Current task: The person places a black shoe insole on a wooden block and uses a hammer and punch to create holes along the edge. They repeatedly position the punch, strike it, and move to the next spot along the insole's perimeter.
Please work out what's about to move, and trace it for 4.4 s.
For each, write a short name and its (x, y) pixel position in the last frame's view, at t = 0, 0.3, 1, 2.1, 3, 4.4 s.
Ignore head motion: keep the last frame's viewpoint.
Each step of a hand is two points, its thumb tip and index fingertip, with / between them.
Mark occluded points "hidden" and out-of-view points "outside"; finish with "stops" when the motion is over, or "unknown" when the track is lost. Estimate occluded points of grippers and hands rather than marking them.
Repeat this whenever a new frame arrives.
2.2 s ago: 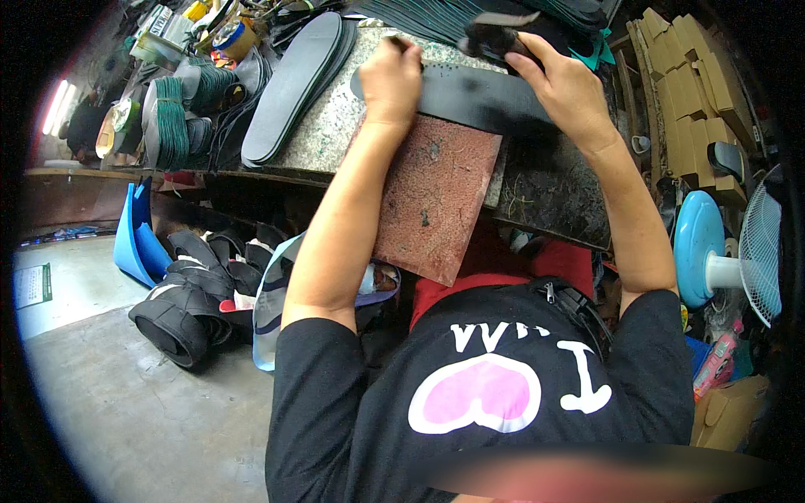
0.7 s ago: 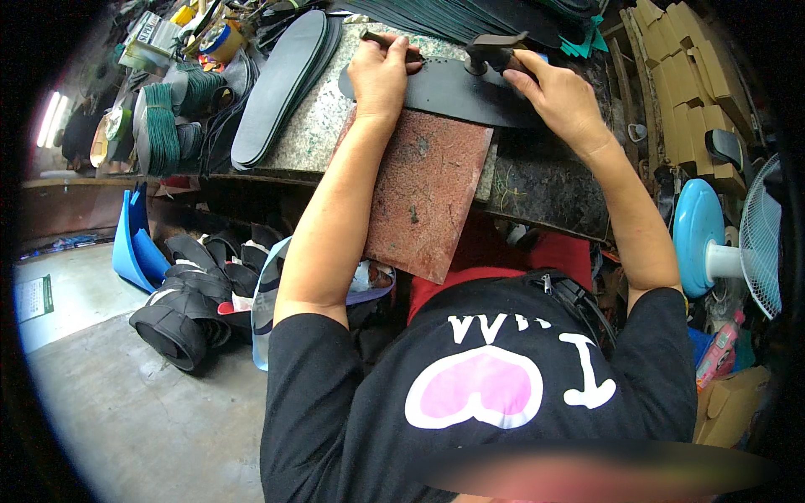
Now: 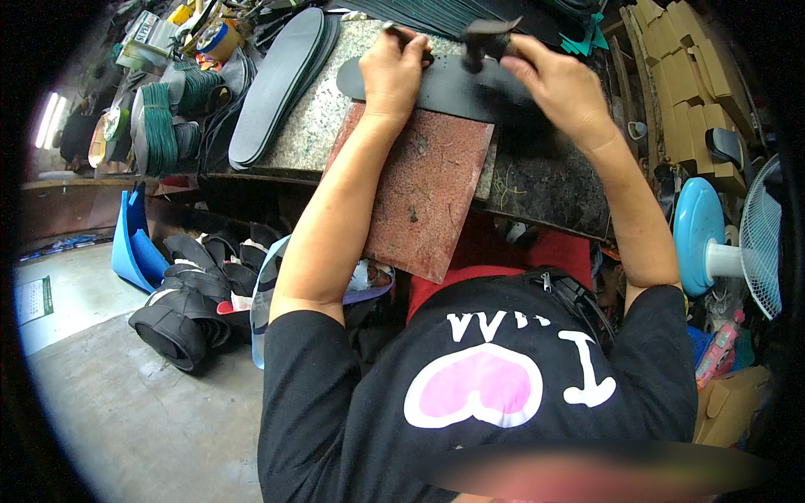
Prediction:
claw hammer: (494, 43) (492, 52) outside (494, 48) (496, 61) (554, 17)
metal hole punch: (402, 36) (372, 44) (381, 43) (397, 39) (363, 34) (423, 41)
left hand: (422, 34)/(415, 36) (390, 39)/(386, 39) (399, 42)/(397, 41) (414, 41)/(406, 40) (383, 25)/(385, 30) (438, 51)/(426, 45)
right hand: (505, 60)/(513, 39) (501, 70)/(508, 53) outside (507, 68)/(515, 43) (509, 77)/(516, 58) (521, 42)/(518, 7)

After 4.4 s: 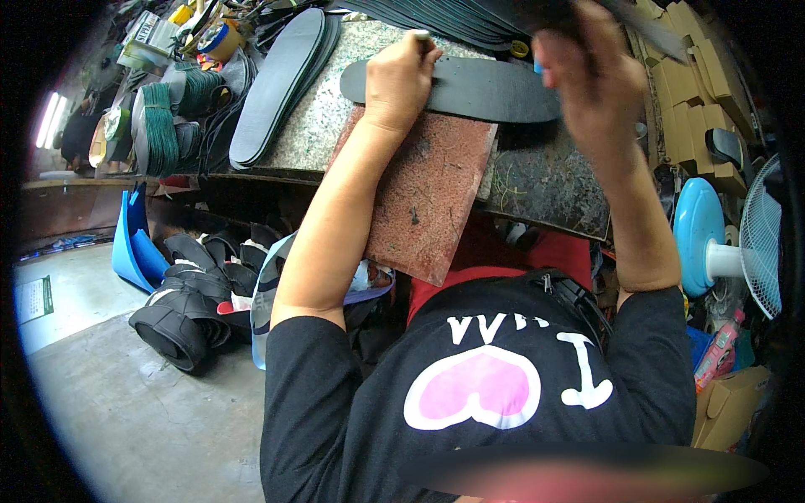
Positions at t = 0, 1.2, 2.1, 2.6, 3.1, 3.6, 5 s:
claw hammer: (553, 18) (556, 52) (588, 111) (588, 111) (588, 111) hidden hidden
metal hole punch: (424, 41) (381, 46) (379, 41) (384, 15) (373, 17) (349, 23) (343, 77)
black shoe insole: (455, 88) (461, 79) outside outside hidden hidden hidden
black shoe insole: (277, 83) (277, 83) (277, 83) (277, 83) (268, 99) hidden (432, 89)
left hand: (439, 51)/(426, 45) (396, 37)/(397, 43) (397, 34)/(391, 40) (404, 17)/(393, 20) (393, 18)/(385, 21) (365, 17)/(365, 23) (360, 68)/(357, 68)
right hand: (521, 42)/(518, 8) (562, 74)/(568, 50) (583, 27)/(556, 2) (494, 19)/outside (297, 77)/(284, 77) outside (538, 84)/(538, 41)

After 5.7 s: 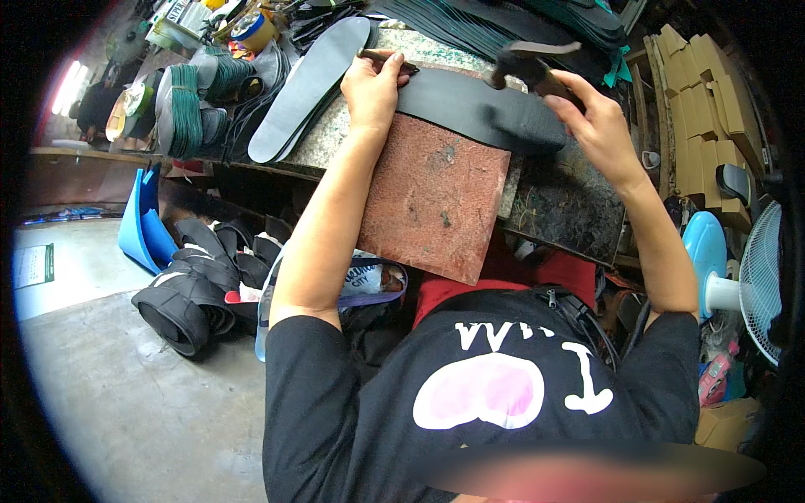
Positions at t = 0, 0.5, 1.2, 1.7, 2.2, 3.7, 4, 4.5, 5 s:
claw hammer: (535, 72) (490, 43) (505, 71) (507, 55) (511, 73) (620, 99) (626, 103) (622, 95) (506, 63)
metal hole punch: (384, 59) (430, 48) (399, 56) (394, 56) (395, 54) (547, 67) (556, 62) (509, 27) (388, 51)
left hand: (399, 54)/(397, 53) (441, 54)/(427, 50) (417, 52)/(413, 51) (412, 50)/(407, 50) (413, 49)/(409, 57) (550, 79)/(542, 69) (561, 75)/(555, 68) (527, 44)/(521, 40) (405, 49)/(401, 45)
right hand: (548, 99)/(548, 76) (500, 67)/(505, 33) (518, 93)/(521, 66) (521, 74)/(522, 43) (520, 97)/(525, 71) (618, 117)/(623, 100) (625, 121)/(630, 103) (620, 117)/(625, 97) (516, 83)/(520, 59)

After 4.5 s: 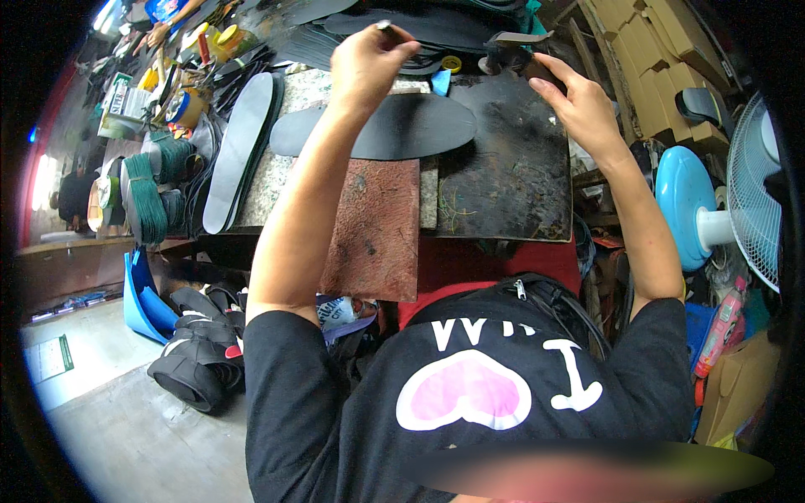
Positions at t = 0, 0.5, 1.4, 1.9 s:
claw hammer: (518, 58) (390, 72) (385, 64) (406, 21)
metal hole punch: (391, 34) (289, 101) (317, 87) (316, 94)
left hand: (414, 44)/(408, 41) (302, 94)/(300, 91) (334, 85)/(325, 84) (331, 86)/(326, 88)
right hand: (533, 81)/(536, 56) (406, 89)/(409, 63) (405, 83)/(402, 53) (413, 38)/outside

